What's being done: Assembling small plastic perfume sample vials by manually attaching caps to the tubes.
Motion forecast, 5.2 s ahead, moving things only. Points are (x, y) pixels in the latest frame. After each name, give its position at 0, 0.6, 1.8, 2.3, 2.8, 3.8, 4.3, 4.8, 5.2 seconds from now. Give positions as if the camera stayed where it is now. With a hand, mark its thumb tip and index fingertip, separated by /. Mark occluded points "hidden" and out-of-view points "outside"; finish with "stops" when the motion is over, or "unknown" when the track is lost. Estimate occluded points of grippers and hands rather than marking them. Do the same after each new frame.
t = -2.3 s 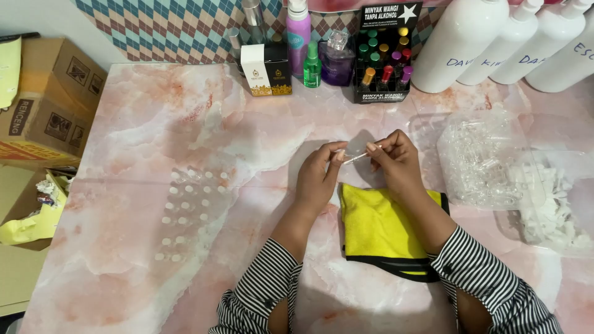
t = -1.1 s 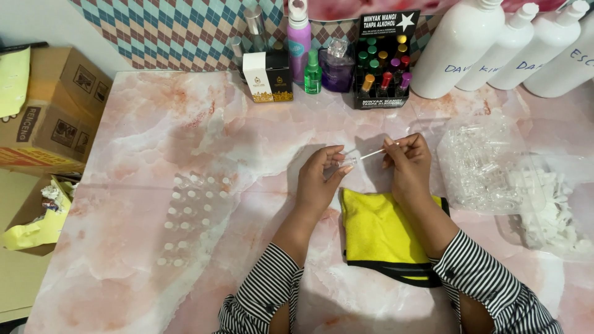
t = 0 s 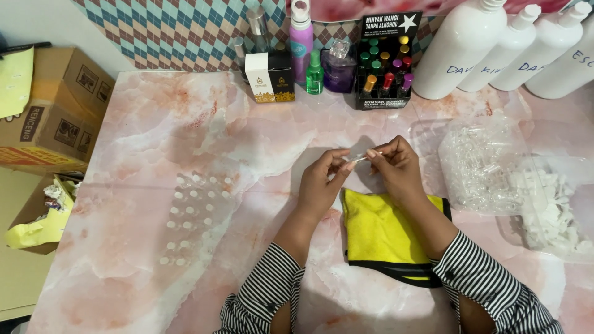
right hand: (369, 151)/(381, 154) (380, 145)/(391, 151) (368, 150)/(381, 155) (379, 144)/(389, 150) (372, 148)/(383, 154) (381, 144)/(391, 150) (370, 150)/(382, 155) stops

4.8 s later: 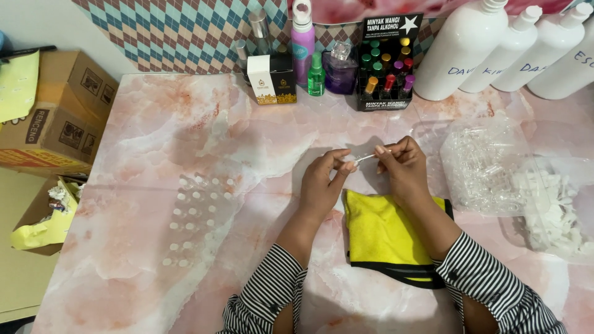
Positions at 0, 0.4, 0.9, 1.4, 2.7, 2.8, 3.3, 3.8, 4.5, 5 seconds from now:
small clear plastic vial: (349, 164) (349, 165) (347, 165) (348, 167) (348, 156) (351, 156) (362, 164) (361, 161) (359, 165) (352, 159)
white cotton swab: (372, 156) (371, 160) (369, 158) (371, 157) (362, 172) stops
yellow cloth with black trim: (394, 236) (394, 236) (394, 236) (394, 236) (401, 234) (396, 225) (391, 212) stops
left hand: (352, 164)/(351, 152) (351, 164)/(351, 152) (355, 171)/(348, 151) (356, 171)/(350, 151) (350, 161)/(347, 146) (352, 164)/(349, 148) (367, 174)/(361, 152) (357, 166)/(358, 154) (365, 176)/(363, 164) (351, 162)/(351, 152)
right hand: (378, 147)/(391, 153) (375, 150)/(384, 156) (376, 150)/(388, 155) (377, 148)/(388, 154) (359, 203)/(354, 192) (366, 181)/(367, 168) (371, 167)/(366, 155) (364, 176)/(361, 172) (369, 174)/(367, 168) (373, 171)/(370, 163)

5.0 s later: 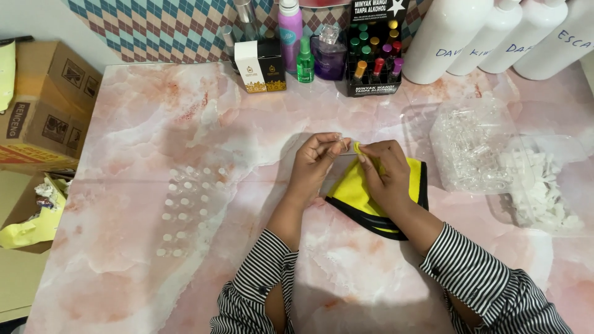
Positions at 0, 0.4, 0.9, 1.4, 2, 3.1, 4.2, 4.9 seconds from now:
small clear plastic vial: (342, 143) (349, 149) (342, 144) (349, 147) (354, 147) (343, 142) (351, 144) (344, 142)
left hand: (341, 146)/(341, 136) (355, 160)/(352, 145) (342, 146)/(343, 135) (352, 156)/(352, 142) (355, 158)/(353, 141) (340, 146)/(340, 129) (346, 149)/(349, 140) (342, 147)/(345, 137)
right hand: (363, 155)/(360, 147) (358, 158)/(355, 151) (354, 159)/(353, 153) (357, 157)/(354, 151) (357, 158)/(356, 153) (349, 162)/(350, 156) (358, 156)/(359, 150) (353, 160)/(355, 154)

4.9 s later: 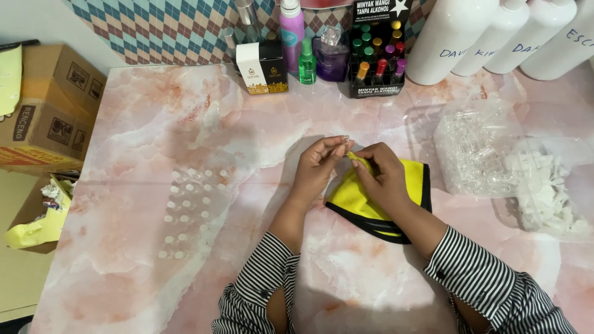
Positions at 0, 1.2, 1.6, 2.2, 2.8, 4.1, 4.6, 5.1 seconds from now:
small clear plastic vial: (346, 144) (351, 149) (344, 142) (344, 144) (351, 150) (334, 138) (325, 144) (337, 151)
white cotton swab: hidden hidden hidden hidden hidden hidden (343, 144) (363, 137)
left hand: (344, 148)/(347, 138) (358, 160)/(354, 145) (344, 147)/(346, 134) (348, 151)/(347, 139) (358, 161)/(353, 145) (334, 142)/(333, 129) (338, 141)/(330, 130) (346, 154)/(340, 144)
right hand: (355, 161)/(357, 156) (360, 157)/(361, 151) (356, 159)/(359, 153) (352, 164)/(353, 158) (359, 158)/(360, 152) (353, 166)/(350, 161) (352, 151)/(349, 146) (365, 138)/(386, 128)

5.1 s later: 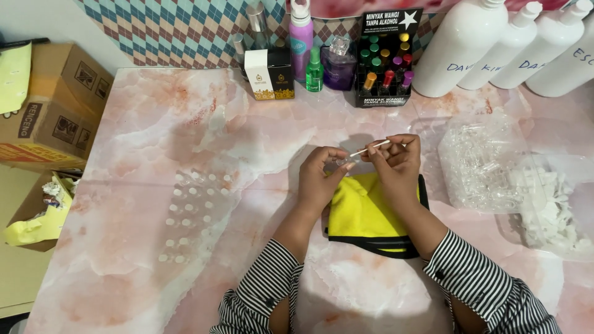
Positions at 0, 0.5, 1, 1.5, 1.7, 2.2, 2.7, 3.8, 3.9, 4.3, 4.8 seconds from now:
small clear plastic vial: (343, 161) (342, 162) (337, 161) (342, 150) (329, 142) (333, 144) (348, 150) (341, 145) (341, 146) (350, 152) (342, 146)
white cotton swab: (369, 148) (359, 156) (355, 158) (375, 143) (353, 155) (347, 155) hidden hidden hidden hidden hidden
left hand: (352, 164)/(346, 154) (351, 164)/(344, 156) (347, 162)/(343, 156) (348, 158)/(342, 146) (333, 148)/(327, 134) (334, 148)/(331, 136) (351, 159)/(349, 144) (341, 151)/(341, 139) (338, 150)/(341, 140) (355, 161)/(352, 148) (342, 153)/(342, 139)
right hand: (372, 149)/(392, 140) (365, 155)/(380, 148) (359, 156)/(373, 154) (380, 142)/(397, 141) (359, 165)/(364, 158) (341, 175)/(341, 169) (355, 164)/(356, 156) (348, 167)/(350, 160) (357, 161)/(358, 154) (359, 162)/(360, 155) (353, 166)/(355, 160)

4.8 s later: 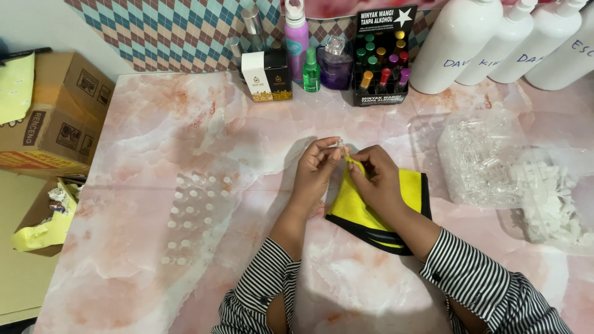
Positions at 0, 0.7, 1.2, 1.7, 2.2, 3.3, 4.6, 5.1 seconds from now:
small clear plastic vial: (340, 146) (346, 151) (349, 150) (343, 149) (351, 152) (350, 151) (339, 152) (340, 156)
yellow cloth with black trim: (379, 205) (380, 204) (381, 203) (378, 205) (381, 204) (380, 204) (370, 217) (370, 217)
left hand: (339, 152)/(339, 138) (350, 157)/(351, 150) (347, 155)/(351, 146) (341, 153)/(343, 141) (352, 160)/(351, 145) (353, 160)/(350, 145) (349, 155)/(343, 143) (353, 160)/(344, 149)
right hand: (351, 165)/(353, 159) (353, 162)/(355, 158) (355, 162)/(355, 157) (348, 166)/(350, 161) (357, 161)/(357, 157) (354, 162)/(354, 157) (363, 172)/(358, 162) (373, 167)/(367, 155)

